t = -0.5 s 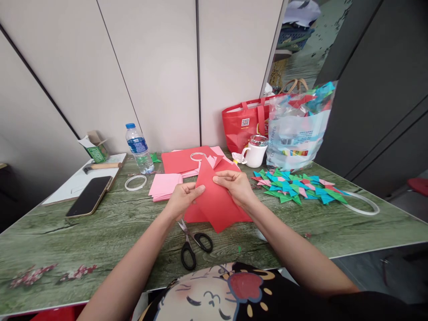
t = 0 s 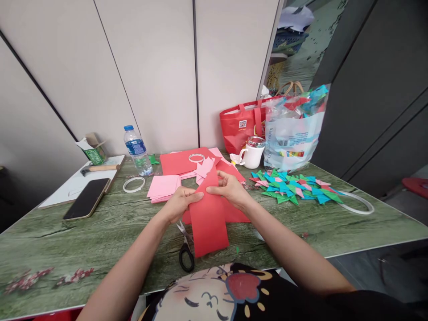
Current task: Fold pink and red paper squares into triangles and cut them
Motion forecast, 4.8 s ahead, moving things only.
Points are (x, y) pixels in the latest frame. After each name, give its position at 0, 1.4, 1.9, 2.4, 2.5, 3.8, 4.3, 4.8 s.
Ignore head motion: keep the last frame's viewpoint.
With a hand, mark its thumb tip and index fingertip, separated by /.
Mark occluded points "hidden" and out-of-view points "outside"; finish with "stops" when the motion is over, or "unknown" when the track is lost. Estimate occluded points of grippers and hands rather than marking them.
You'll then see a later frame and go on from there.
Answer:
red paper strip: (209, 212) (203, 234) (205, 225) (199, 189) (197, 187) (190, 172) (179, 168) (195, 162)
left hand: (206, 195)/(205, 204) (209, 206)/(190, 210) (207, 201)/(196, 213) (190, 177)/(192, 180) (188, 176)/(190, 179) (203, 210)/(202, 202) (192, 179)/(188, 180) (190, 194)/(187, 176)
right hand: (208, 189)/(208, 175) (205, 199)/(202, 201) (226, 176)/(224, 178) (216, 192)/(211, 191) (217, 197)/(211, 195) (210, 193)/(209, 192) (204, 195)/(204, 186) (208, 183)/(215, 183)

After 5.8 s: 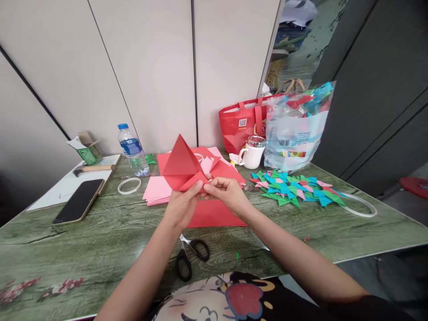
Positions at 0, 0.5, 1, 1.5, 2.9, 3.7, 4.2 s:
red paper strip: (183, 168) (177, 175) stops
left hand: (204, 183)/(205, 173) (202, 185)/(201, 179) (200, 184)/(195, 177) (200, 183)/(195, 178) (198, 183)/(189, 174) stops

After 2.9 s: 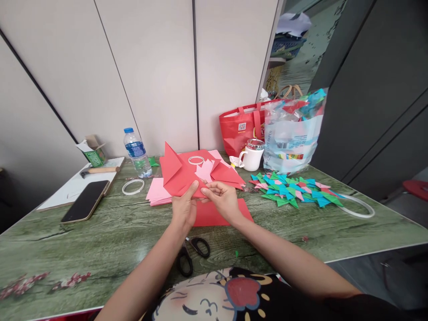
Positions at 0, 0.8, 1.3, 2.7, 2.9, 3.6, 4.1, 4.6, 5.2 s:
red paper strip: (179, 175) (179, 174) (178, 174) (179, 173) (178, 172) (172, 172) stops
left hand: (199, 183)/(191, 174) (197, 182)/(190, 176) (197, 181)/(190, 176) (198, 181)/(190, 177) (197, 181)/(190, 177) (192, 177)/(185, 171) (190, 176)/(183, 170) (190, 176)/(184, 171) (186, 177)/(178, 173)

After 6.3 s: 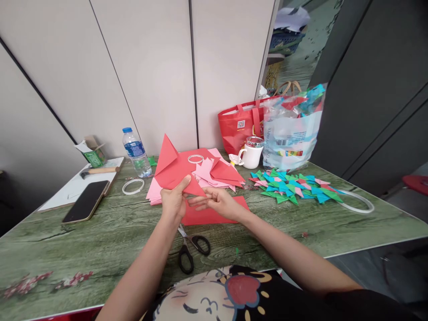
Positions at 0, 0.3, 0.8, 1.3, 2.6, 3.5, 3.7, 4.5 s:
red paper strip: (175, 170) (181, 170) (194, 168) (196, 166) (201, 169) (225, 170) stops
stack of pink paper squares: (154, 192) (154, 192) (154, 192) (154, 192) (154, 192) (154, 192) (154, 192) (166, 187)
left hand: (191, 178)/(184, 176) (198, 182)/(192, 178) (211, 191)/(207, 182) (214, 196)/(209, 193) (178, 180)/(174, 177) (200, 228)/(204, 203) (201, 228)/(206, 205) (167, 197)/(168, 197)
right hand: (201, 204)/(198, 200) (203, 191)/(206, 185) (208, 188)/(208, 184) (210, 186)/(208, 183) (224, 192)/(215, 178) (219, 220)/(210, 200) stops

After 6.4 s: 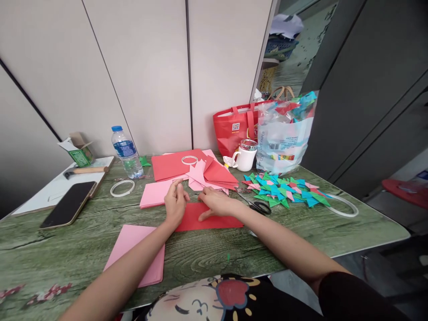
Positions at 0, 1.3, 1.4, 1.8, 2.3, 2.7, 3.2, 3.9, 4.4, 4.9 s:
red paper strip: (207, 218) (205, 203) (204, 200) (205, 178) (205, 188) (207, 214) (209, 215) (210, 218) stops
left hand: (182, 185)/(183, 180) (187, 191)/(189, 192) (192, 198)/(195, 194) (187, 192)/(187, 190) (192, 199)/(193, 185) (191, 196)/(191, 190) (194, 202)/(187, 186) (194, 199)/(187, 187) (192, 196)/(191, 191) (192, 197)/(190, 195)
right hand: (198, 221)/(199, 203) (202, 191)/(204, 192) (204, 187)/(202, 188) (184, 213)/(188, 206) (195, 198)/(193, 194) (192, 202)/(196, 193) (197, 203)/(196, 194) (197, 203)/(199, 197) (199, 203)/(200, 198) (200, 205)/(201, 199)

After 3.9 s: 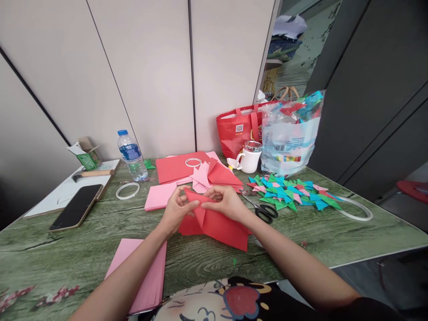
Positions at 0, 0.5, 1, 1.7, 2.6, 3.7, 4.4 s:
left hand: (199, 201)/(191, 189) (196, 198)/(195, 194) (197, 199)/(195, 197) (198, 200)/(194, 200) (194, 196)/(196, 193) (190, 194)/(192, 196) (196, 199)/(198, 203)

